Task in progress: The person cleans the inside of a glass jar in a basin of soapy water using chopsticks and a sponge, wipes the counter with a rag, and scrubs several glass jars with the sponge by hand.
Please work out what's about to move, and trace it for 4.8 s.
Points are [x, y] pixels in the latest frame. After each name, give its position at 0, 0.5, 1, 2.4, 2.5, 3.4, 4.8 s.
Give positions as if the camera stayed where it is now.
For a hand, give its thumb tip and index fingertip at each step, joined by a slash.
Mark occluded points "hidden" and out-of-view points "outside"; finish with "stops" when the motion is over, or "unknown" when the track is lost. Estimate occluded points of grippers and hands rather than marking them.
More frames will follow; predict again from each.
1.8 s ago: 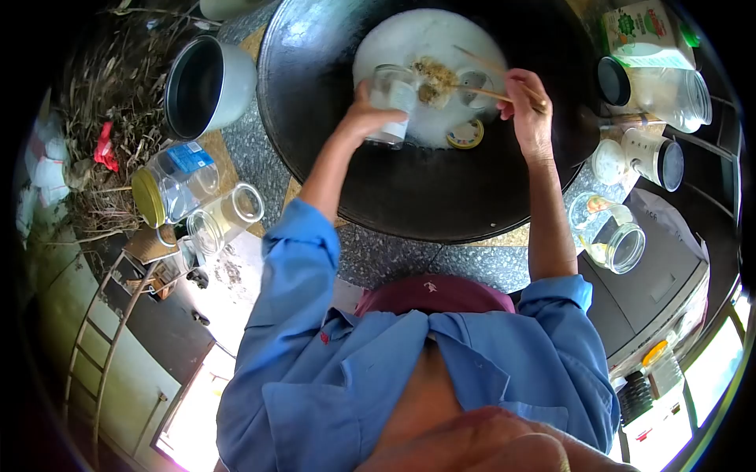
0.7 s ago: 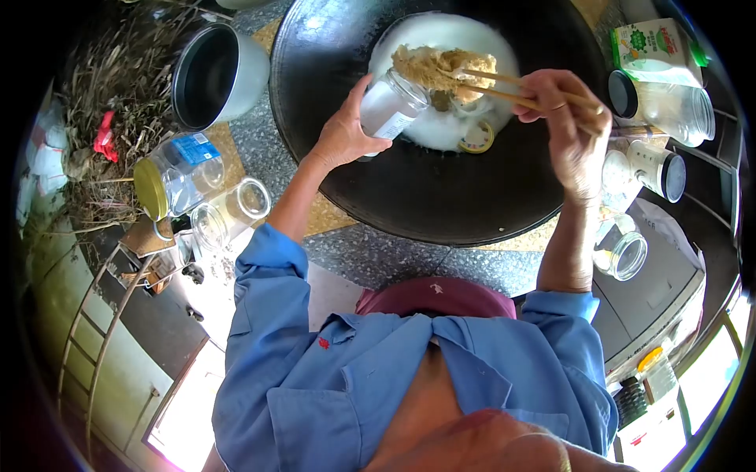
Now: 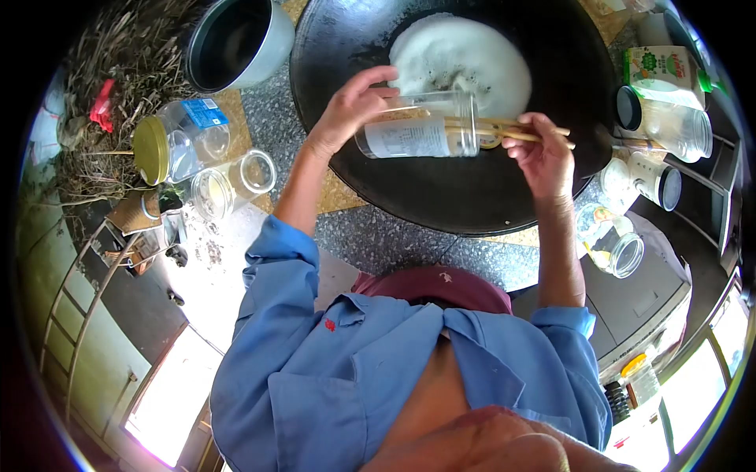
glass jar with red and white label: [418, 125] [423, 152] [440, 207] [426, 216] [436, 227] [450, 245] [433, 242]
pair of wooden chopsticks: [490, 127] [478, 185] [480, 294] [485, 337] [486, 326] [496, 263] [490, 311]
tan loofah sponge: [396, 119] [373, 127] [389, 246] [368, 290] [381, 282] [416, 231] hidden
left hand: [389, 103]/[391, 69] [375, 149]/[379, 96] [392, 175]/[425, 158] [366, 182]/[406, 180] [376, 187]/[418, 186] [386, 226]/[409, 176] [370, 188]/[418, 183]
right hand: [544, 119]/[523, 121] [521, 187]/[501, 182] [481, 300]/[473, 288] [520, 363]/[510, 343] [507, 342]/[500, 322] [560, 299]/[541, 285] [531, 330]/[511, 310]

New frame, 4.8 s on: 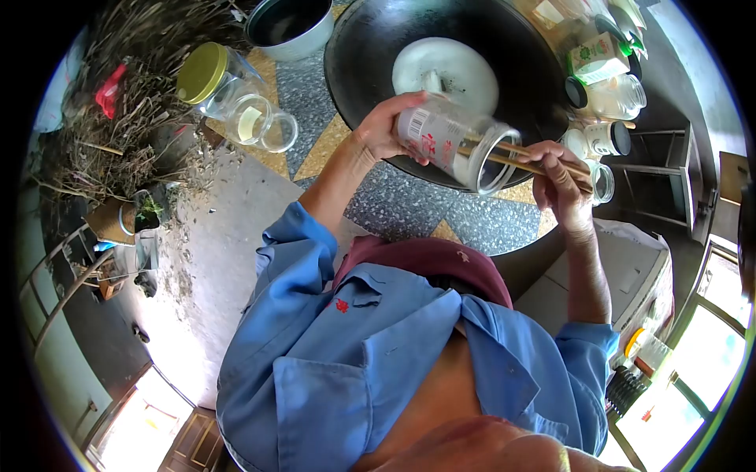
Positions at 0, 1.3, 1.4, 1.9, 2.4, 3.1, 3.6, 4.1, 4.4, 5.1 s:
glass jar with red and white label: [457, 143] [451, 145] [451, 139] [456, 135] [431, 96] [457, 88] [461, 87] [458, 83] [451, 68] [452, 86]
pair of wooden chopsticks: [520, 157] [494, 164] [500, 152] [505, 156] [527, 147] [537, 143] [537, 144] [529, 134] [527, 132] [530, 119]
tan loofah sponge: hidden [417, 133] [413, 133] [422, 122] [469, 101] [495, 110] [497, 110] [496, 103] [496, 102] [497, 90]
left hand: [414, 90]/[442, 101] [424, 109]/[443, 117] [414, 103]/[428, 91] [420, 110]/[423, 82] [420, 74]/[402, 65] [448, 70]/[436, 76] [447, 93]/[471, 74] [467, 101]/[453, 66] [444, 82]/[450, 55] [448, 103]/[456, 65]
right hand: [556, 153]/[535, 154] [509, 180]/[498, 173] [540, 147]/[517, 148] [542, 156]/[522, 152] [554, 155]/[539, 151] [558, 150]/[546, 148] [556, 152]/[545, 149] [546, 141]/[535, 139] [537, 136]/[529, 135] [545, 126]/[537, 122]

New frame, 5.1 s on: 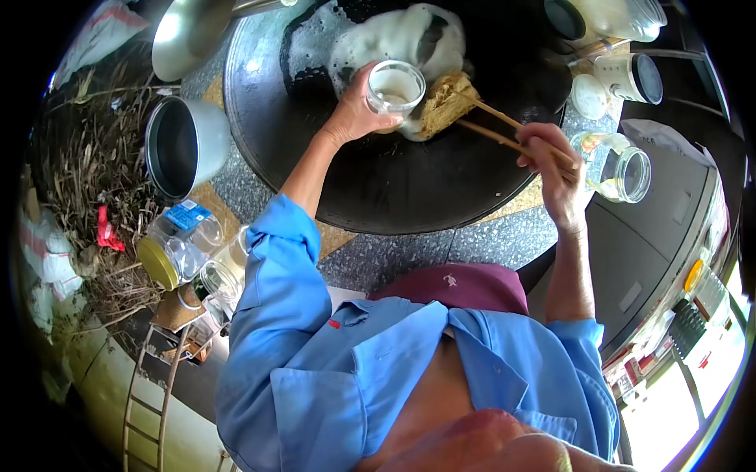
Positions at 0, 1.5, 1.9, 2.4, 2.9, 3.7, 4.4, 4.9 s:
glass jar with red and white label: [393, 94] [381, 136] [372, 123] [382, 118] [392, 169] [379, 187] [369, 177] [365, 179]
pair of wooden chopsticks: [510, 132] [462, 130] [448, 124] [472, 131] [442, 267] [433, 247] [412, 272] [429, 226]
tan loofah sponge: [445, 104] [407, 139] [394, 127] [409, 126] [379, 240] [345, 241] [334, 258] [317, 242]
left hand: [400, 119]/[383, 63] [393, 142]/[387, 106] [353, 96]/[361, 108] [327, 127]/[358, 109] [329, 153]/[355, 139] [317, 189]/[345, 167] [311, 181]/[342, 165] [296, 189]/[329, 152]
right hand: [535, 139]/[523, 132] [488, 118]/[477, 123] [482, 120]/[468, 122] [527, 134]/[504, 131] [453, 275]/[443, 276] [451, 249]/[439, 245] [434, 282]/[418, 280] [469, 211]/[450, 204]

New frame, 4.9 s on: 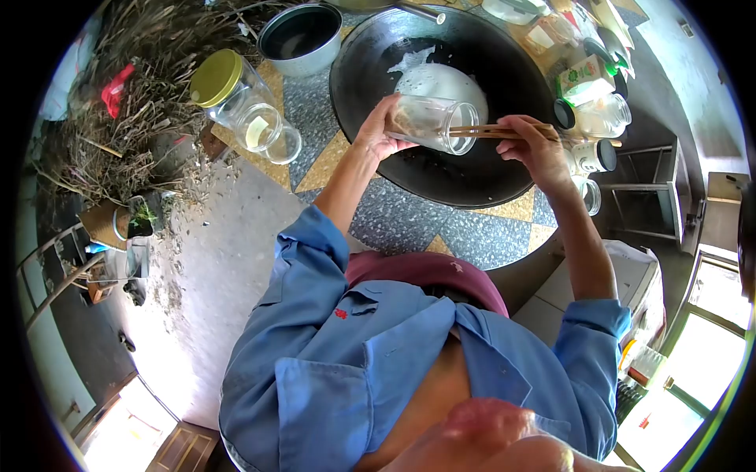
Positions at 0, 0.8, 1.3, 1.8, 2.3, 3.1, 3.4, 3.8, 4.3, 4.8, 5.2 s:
glass jar with red and white label: [430, 123] [443, 131] [435, 133] [414, 143] [420, 118] [424, 140] [416, 147] [398, 107] [369, 122] [389, 106] [403, 96]
pair of wooden chopsticks: [487, 131] [503, 134] [480, 147] [458, 186] [460, 143] [473, 154] [469, 162] [464, 254] [453, 338] [442, 393] [435, 388]
tan loofah sponge: [402, 119] [439, 135] [415, 126] [412, 164] [396, 107] hidden hidden hidden hidden hidden hidden
left hand: [397, 93]/[410, 101] [412, 96]/[428, 107] [404, 101]/[414, 110] [401, 104]/[424, 112] [403, 106]/[402, 103] [385, 108]/[393, 109] [394, 113]/[402, 110] [372, 86]/[396, 84] [380, 95]/[403, 97] [410, 106]/[431, 113] [405, 98]/[421, 113]
right hand: [517, 118]/[504, 120] [529, 123]/[513, 124] [510, 141]/[493, 142] [474, 201]/[468, 190] [475, 136]/[461, 134] [488, 153]/[473, 150] [484, 156]/[470, 153] [511, 62]/[497, 72] [580, 220]/[565, 206] [435, 378]/[429, 377] [439, 367]/[435, 368]

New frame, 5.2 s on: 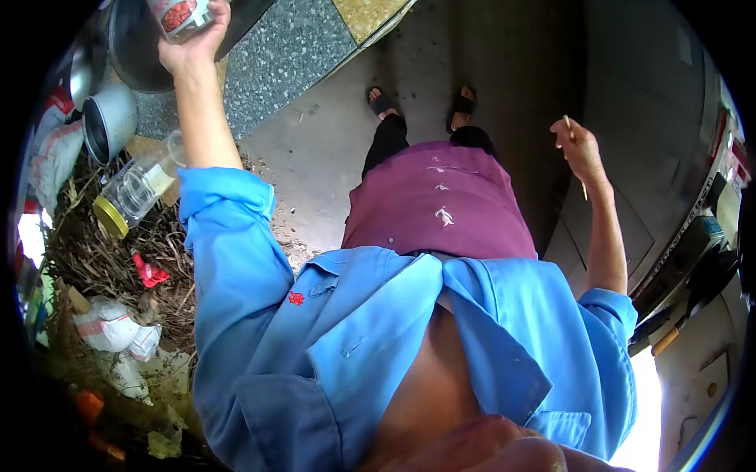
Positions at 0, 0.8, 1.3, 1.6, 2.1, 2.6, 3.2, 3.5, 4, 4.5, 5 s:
glass jar with red and white label: [181, 14] outside stops
pair of wooden chopsticks: [576, 157] [594, 182] [635, 146] [657, 49] hidden hidden hidden hidden hidden hidden hidden
left hand: [166, 22]/outside [218, 53]/[191, 53] [245, 58]/[193, 64] [232, 18]/[201, 12] unknown
right hand: [558, 125]/[556, 130] [582, 150]/[580, 158] [627, 112]/[622, 116] [643, 11]/[638, 15] unknown

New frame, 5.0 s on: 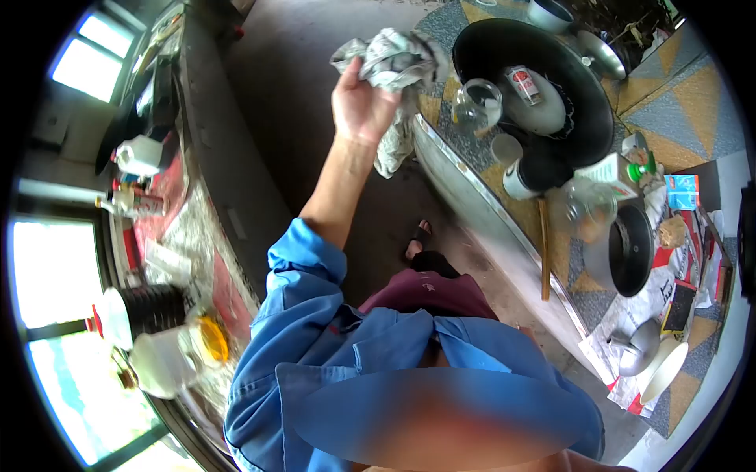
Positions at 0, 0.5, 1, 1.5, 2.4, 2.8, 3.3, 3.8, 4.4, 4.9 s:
pair of wooden chopsticks: hidden hidden hidden [415, 232] [388, 253] [372, 290] [373, 207] [412, 242] [589, 381] [588, 275]
gray rag: [393, 80] [440, 87] [433, 47] [438, 26] [404, 64] [426, 142] [394, 145] [420, 181] [626, 338] hidden
left hand: [355, 59]/[376, 43] [444, 109]/[456, 105] [453, 57]/[464, 54] [472, 13]/[472, 2] [414, 56]/[400, 60] [431, 127]/[430, 142] [415, 142]/[417, 157] [395, 130]/[407, 145] [375, 76]/[379, 82] [352, 103]/[355, 105]
right hand: [506, 332]/[506, 337] [494, 299]/[490, 302] [434, 294]/[430, 296] [407, 222]/[402, 222] [400, 230]/[395, 233] [385, 265]/[379, 267] [374, 183]/[407, 186] [418, 209]/[440, 208] [632, 350]/[633, 368] [596, 247]/[597, 240]

